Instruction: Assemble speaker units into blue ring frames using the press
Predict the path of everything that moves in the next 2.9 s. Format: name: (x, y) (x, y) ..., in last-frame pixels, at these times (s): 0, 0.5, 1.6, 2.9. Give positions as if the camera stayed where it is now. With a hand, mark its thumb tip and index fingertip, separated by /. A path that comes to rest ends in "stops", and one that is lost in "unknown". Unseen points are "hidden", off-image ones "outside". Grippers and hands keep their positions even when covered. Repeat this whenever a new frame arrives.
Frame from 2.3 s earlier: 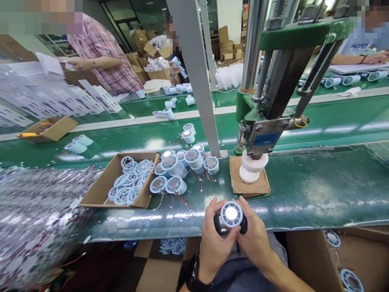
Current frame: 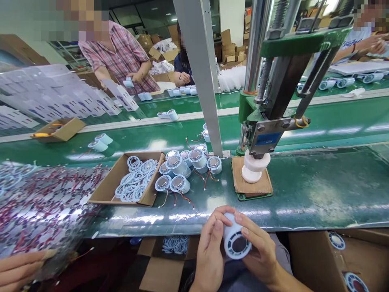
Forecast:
left hand: (219, 220)/(229, 231) (236, 252)/(240, 235) (234, 241)/(231, 215) (240, 262)/(229, 219)
right hand: (237, 237)/(242, 230) (236, 247)/(249, 229) (235, 235)/(238, 218) (235, 254)/(238, 224)

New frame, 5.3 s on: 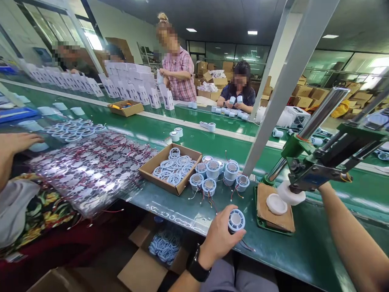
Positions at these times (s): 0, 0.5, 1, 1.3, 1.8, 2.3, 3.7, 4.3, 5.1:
blue speaker housing with ring frame: (236, 221) (215, 233) (239, 253) (253, 259) (260, 261) (257, 262) (270, 197) (280, 204) (283, 206)
blue speaker housing with ring frame: hidden (249, 225) (242, 202) stops
left hand: (240, 232)/(238, 209) (224, 243)/(220, 220) (247, 278)/(239, 237) (266, 277)/(253, 242) (272, 282)/(256, 242) (254, 239)/(253, 253) (282, 206)/(274, 188) (289, 215)/(284, 187) (178, 157)/(175, 153)

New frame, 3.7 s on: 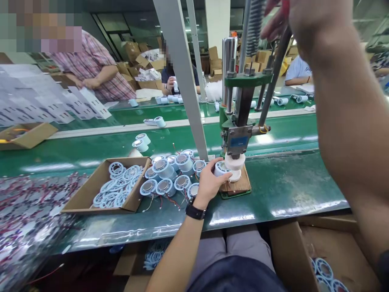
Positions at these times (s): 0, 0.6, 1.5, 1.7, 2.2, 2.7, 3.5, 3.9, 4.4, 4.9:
blue speaker housing with ring frame: (222, 170) (233, 171) (232, 172) (233, 171) (274, 167) stops
light blue spoked ring frame: hidden hidden hidden hidden (190, 229) (207, 236) (206, 237) (205, 238) (207, 236) (211, 229)
left hand: (232, 173)/(225, 159) (241, 177)/(233, 154) (111, 172)/(106, 168) (117, 174)/(116, 174) (199, 244)/(182, 211) (192, 236)/(198, 222) (200, 233)/(198, 246) (204, 233)/(195, 254) (204, 228)/(196, 251) (186, 217)/(187, 244)

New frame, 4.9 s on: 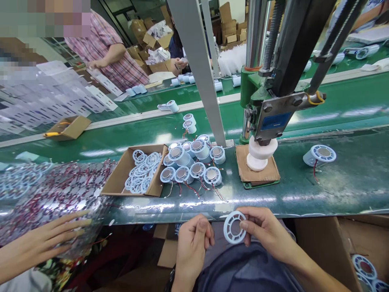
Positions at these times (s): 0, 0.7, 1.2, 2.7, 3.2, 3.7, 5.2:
light blue spoked ring frame: (235, 227) (230, 238) (235, 235) (157, 215) hidden hidden hidden
left hand: (207, 214)/(210, 238) (217, 215)/(220, 242) (218, 219)/(229, 240) (150, 222)/(158, 219) (158, 230)/(158, 235) (142, 157)/(137, 155) (238, 257)/(221, 209)
right hand: (237, 223)/(227, 223) (231, 232)/(222, 238) (234, 227)/(223, 231) (239, 208)/(230, 202) (236, 194)/(233, 189) (237, 193)/(232, 190) (248, 224)/(237, 202)

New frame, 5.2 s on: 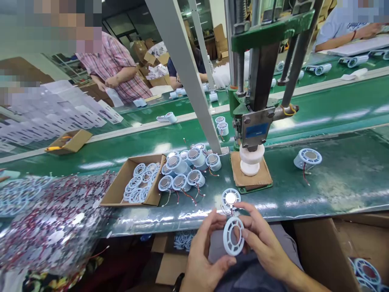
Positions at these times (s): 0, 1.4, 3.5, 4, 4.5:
light blue spoked ring frame: (234, 236) (223, 238) hidden (197, 226) (202, 236)
blue speaker unit with wires: hidden hidden hidden (280, 139) (216, 179)
left hand: (231, 259)/(216, 214) (230, 264)/(220, 223) unknown

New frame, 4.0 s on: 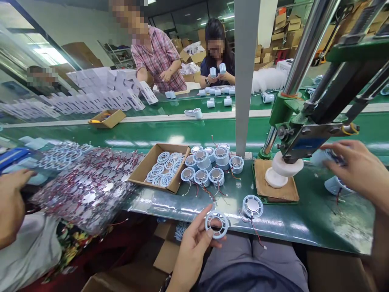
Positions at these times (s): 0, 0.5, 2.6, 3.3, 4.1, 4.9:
light blue spoked ring frame: (216, 224) (222, 236) (228, 235) (209, 246) (229, 239) (230, 235)
blue speaker unit with wires: (323, 158) (242, 182) (238, 179) stops
left hand: (213, 226)/(211, 205) (226, 251)/(216, 217) (234, 254)/(219, 223) (218, 263)/(199, 234) (223, 242)/(221, 224) (228, 243)/(222, 218)
right hand: (317, 151)/(315, 152) (244, 186)/(233, 181) unknown

